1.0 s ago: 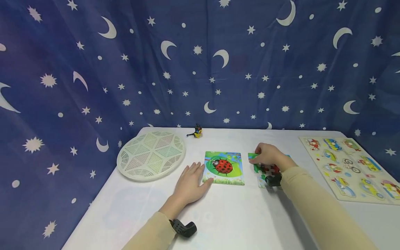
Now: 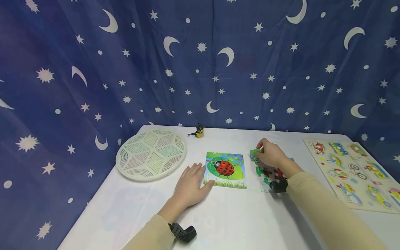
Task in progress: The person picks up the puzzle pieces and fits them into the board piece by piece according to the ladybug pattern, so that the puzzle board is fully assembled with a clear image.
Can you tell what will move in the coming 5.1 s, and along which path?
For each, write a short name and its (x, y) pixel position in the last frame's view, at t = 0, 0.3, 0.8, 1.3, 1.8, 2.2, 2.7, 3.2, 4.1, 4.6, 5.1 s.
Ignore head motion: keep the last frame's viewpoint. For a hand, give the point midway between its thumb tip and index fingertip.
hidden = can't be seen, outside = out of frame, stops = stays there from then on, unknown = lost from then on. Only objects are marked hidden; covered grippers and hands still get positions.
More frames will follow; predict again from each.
green corner puzzle piece: (255, 154) (242, 155) (226, 157) (214, 158) stops
blue and green edge puzzle piece: hidden hidden (272, 160) (272, 160) (272, 160) (272, 160) (272, 160) (272, 160) (272, 156) (264, 153) (241, 156)
right hand: (255, 153) (243, 150) (228, 155) (219, 156) (218, 158) (220, 156) (250, 150) (273, 153) (272, 157) (262, 151) (239, 154)

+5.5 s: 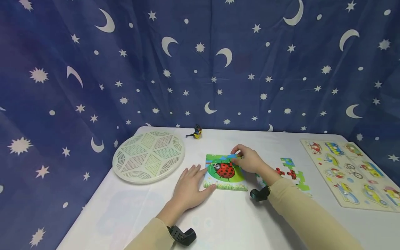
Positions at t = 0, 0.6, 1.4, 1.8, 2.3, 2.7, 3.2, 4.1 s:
blue corner puzzle piece with leaves: (288, 162) (288, 162) (288, 162) (287, 162) (286, 162) (286, 162) (273, 154) (246, 156)
right hand: (231, 157) (224, 159) (239, 157) (263, 159) (288, 160) (288, 162) (273, 156) (246, 155)

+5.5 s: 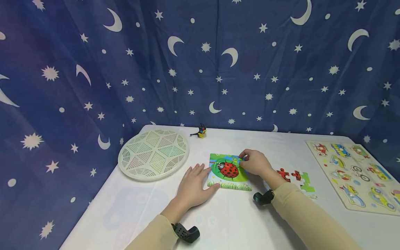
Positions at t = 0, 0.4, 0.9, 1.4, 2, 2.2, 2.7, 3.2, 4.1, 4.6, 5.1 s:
green puzzle piece with ladybug head: (265, 173) (265, 173) (265, 173) (264, 172) (265, 171) (264, 170) (258, 169) (246, 165) (221, 167) (218, 167) (217, 167)
right hand: (240, 160) (242, 161) (257, 166) (260, 173) (260, 174) (261, 173) (254, 170) (240, 165) (223, 166) stops

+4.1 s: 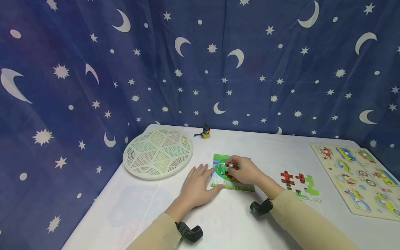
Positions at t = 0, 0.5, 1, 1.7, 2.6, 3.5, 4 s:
right hand: (226, 167) (223, 166) (223, 168) (224, 169) (223, 169) (255, 168) (272, 172)

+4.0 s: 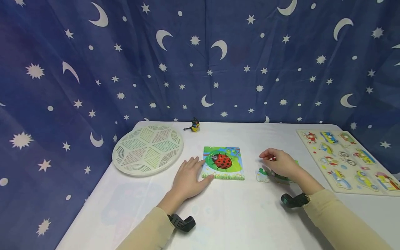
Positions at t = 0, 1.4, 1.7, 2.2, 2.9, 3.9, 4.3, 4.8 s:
red black-spotted puzzle piece: hidden (273, 162) (269, 160) (258, 158) (244, 160) (229, 159) (225, 159) (223, 159)
right hand: (260, 160) (274, 165) (269, 162) (258, 157) (244, 158) (230, 157) (226, 158) (224, 160)

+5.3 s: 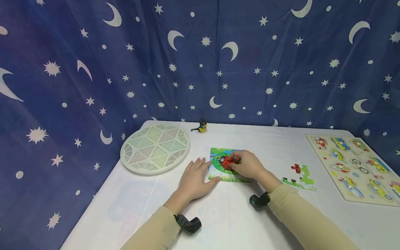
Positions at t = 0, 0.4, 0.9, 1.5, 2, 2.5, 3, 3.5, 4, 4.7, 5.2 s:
red and light green puzzle piece: (300, 169) (300, 169) (300, 169) (300, 168) (300, 168) (301, 168) (297, 163) (284, 161) (267, 161) (248, 162) (241, 163)
right hand: (229, 163) (236, 162) (256, 161) (280, 162) (303, 169) (304, 170) (300, 165) (286, 161) (269, 162) (249, 162) (244, 161)

